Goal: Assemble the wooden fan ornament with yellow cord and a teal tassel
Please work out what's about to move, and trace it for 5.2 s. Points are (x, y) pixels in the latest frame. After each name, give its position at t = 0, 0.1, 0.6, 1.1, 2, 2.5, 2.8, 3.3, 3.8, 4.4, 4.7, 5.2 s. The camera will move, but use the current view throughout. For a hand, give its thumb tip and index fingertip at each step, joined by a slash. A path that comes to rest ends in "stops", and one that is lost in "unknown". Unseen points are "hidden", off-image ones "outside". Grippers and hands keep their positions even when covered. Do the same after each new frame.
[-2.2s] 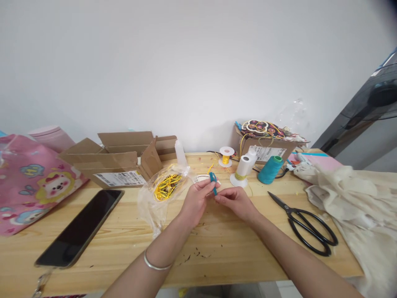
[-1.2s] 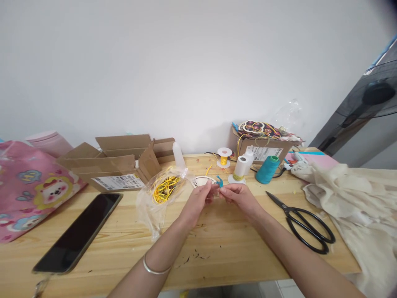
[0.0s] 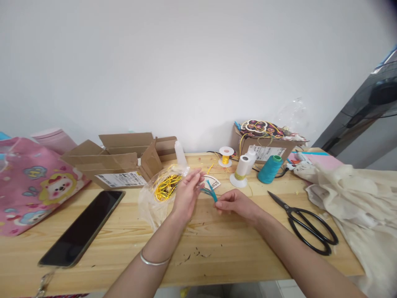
teal tassel: (212, 192) (218, 191) (222, 185) (214, 185) (223, 186) (218, 182) (213, 181) (209, 190) (225, 182) (214, 182) (212, 190) (211, 191)
left hand: (201, 174)/(201, 170) (199, 174)/(202, 174) (221, 187)/(228, 194) (217, 184)/(222, 183) (200, 173)/(207, 179) (217, 183)/(226, 184) (213, 182)/(218, 179) (206, 177)/(209, 174) (199, 173)/(203, 176) (220, 186)/(226, 187) (215, 183)/(218, 183) (205, 177)/(208, 176)
right hand: (216, 203)/(217, 211) (220, 193)/(217, 200) (221, 189)/(219, 199) (216, 200)/(215, 208) (224, 189)/(219, 191) (219, 192)/(218, 201) (218, 194)/(215, 202) (213, 205)/(214, 214) (228, 186)/(224, 188) (218, 197)/(214, 203) (214, 204)/(214, 213) (216, 206)/(215, 210)

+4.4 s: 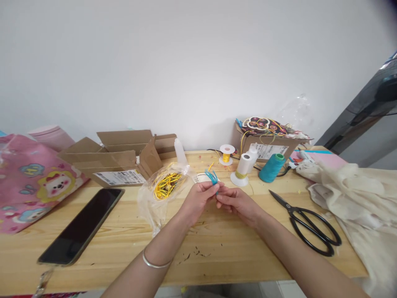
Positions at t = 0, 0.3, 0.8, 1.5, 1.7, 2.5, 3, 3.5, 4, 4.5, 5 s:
teal tassel: (214, 180) (212, 189) (211, 191) (224, 184) (222, 186) (211, 188) (211, 191) (224, 182) (219, 185) (211, 189) (210, 190)
left hand: (220, 185)/(226, 186) (215, 182)/(218, 182) (205, 176)/(208, 175) (220, 185)/(233, 195) (220, 186)/(229, 198) (214, 181)/(216, 183) (206, 176)/(208, 175) (221, 187)/(229, 194) (219, 188)/(226, 191) (213, 181)/(214, 182) (211, 180)/(210, 173)
right hand: (218, 196)/(215, 202) (215, 204)/(214, 213) (216, 205)/(215, 210) (225, 185)/(223, 195) (224, 187)/(222, 198) (215, 202)/(213, 211) (219, 200)/(216, 206) (227, 186)/(223, 187) (223, 192)/(224, 201) (215, 201)/(212, 207) (215, 205)/(214, 215)

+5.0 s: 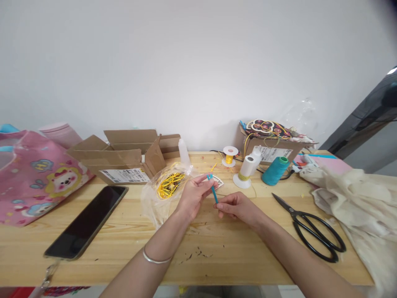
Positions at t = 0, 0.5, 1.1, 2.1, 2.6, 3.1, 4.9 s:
teal tassel: (213, 190) (222, 197) (228, 187) (226, 186) (220, 183) (225, 195) (231, 195)
black scissors: (309, 227) (309, 227) (309, 227) (309, 227) (309, 227) (309, 227) (328, 223)
left hand: (215, 180)/(213, 173) (224, 186)/(221, 174) (222, 184)/(230, 191) (225, 185)/(231, 198) (225, 183)/(231, 183) (232, 190)/(237, 197) (234, 195)/(236, 204)
right hand: (218, 206)/(217, 215) (223, 194)/(216, 204) (228, 189)/(225, 194) (225, 188)/(225, 199) (221, 191)/(215, 190) (223, 191)/(221, 186) (324, 229)/(325, 208)

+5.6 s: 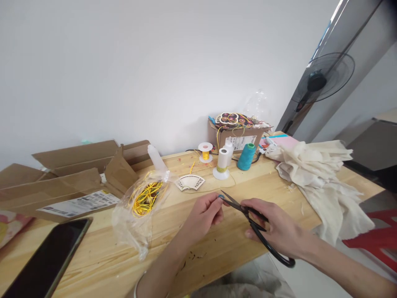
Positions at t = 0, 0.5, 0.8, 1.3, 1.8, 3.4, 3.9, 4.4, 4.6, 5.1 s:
teal tassel: (220, 198) (224, 200) (226, 203) (226, 206) (227, 206) (220, 198) (217, 201) (216, 202) (207, 193) (210, 198)
black scissors: (256, 223) (256, 225) (258, 227) (260, 229) (261, 226) (280, 217) (383, 277) (333, 236) (318, 223) (276, 193)
left hand: (223, 198)/(227, 209) (227, 201)/(232, 212) (229, 205)/(236, 214) (230, 207)/(238, 218) (229, 207)/(234, 220) (227, 199)/(230, 198) (229, 204)/(227, 195) (226, 202)/(225, 195) (217, 194)/(216, 188) (215, 197)/(209, 177)
right hand: (246, 233)/(239, 208) (246, 231)/(237, 209) (250, 233)/(239, 212) (251, 235)/(246, 224) (252, 231)/(245, 220) (277, 226)/(267, 206) (343, 265)/(326, 239) unknown

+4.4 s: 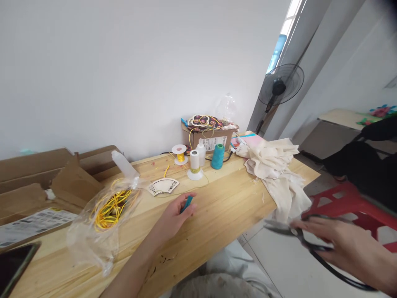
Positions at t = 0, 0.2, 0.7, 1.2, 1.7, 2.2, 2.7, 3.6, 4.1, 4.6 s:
teal tassel: (187, 204) (178, 197) (181, 201) (169, 198) (191, 205) (186, 196) (187, 194) (178, 215) (165, 204) (143, 212)
black scissors: (280, 218) (271, 210) (243, 188) stops
left hand: (195, 202)/(196, 195) (186, 196)/(188, 190) (184, 199)/(180, 180) (172, 192)/(165, 177) (191, 211)/(191, 190) (182, 199)/(188, 205) (186, 202)/(188, 215) (176, 192)/(181, 194) (160, 188)/(165, 187) (151, 190)/(153, 186)

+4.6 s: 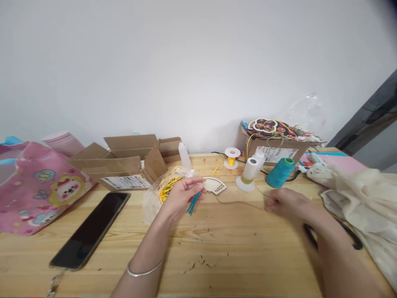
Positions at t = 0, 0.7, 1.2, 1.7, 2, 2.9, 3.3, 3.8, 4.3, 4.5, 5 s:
teal tassel: (195, 202) (203, 237) stops
wooden fan ornament with yellow cord: (213, 185) (213, 185) (213, 185) (213, 185) (213, 185) (219, 192) (219, 193) (219, 193) (223, 192) stops
left hand: (206, 186)/(206, 181) (214, 215)/(213, 195) (221, 197)/(227, 197) (215, 195)/(218, 198) (216, 197)/(219, 200) (217, 201)/(215, 179) (217, 194)/(220, 188) (217, 193)/(219, 198) (216, 193)/(220, 192) stops
right hand: (270, 206)/(270, 210) (224, 199)/(225, 203) (222, 195)/(224, 200) (221, 196)/(218, 198) (222, 193)/(222, 197) (226, 185)/(225, 189) (223, 192)/(221, 194) (221, 193)/(219, 195) (262, 186)/(259, 189) (268, 177)/(264, 174) (244, 179)/(252, 180)

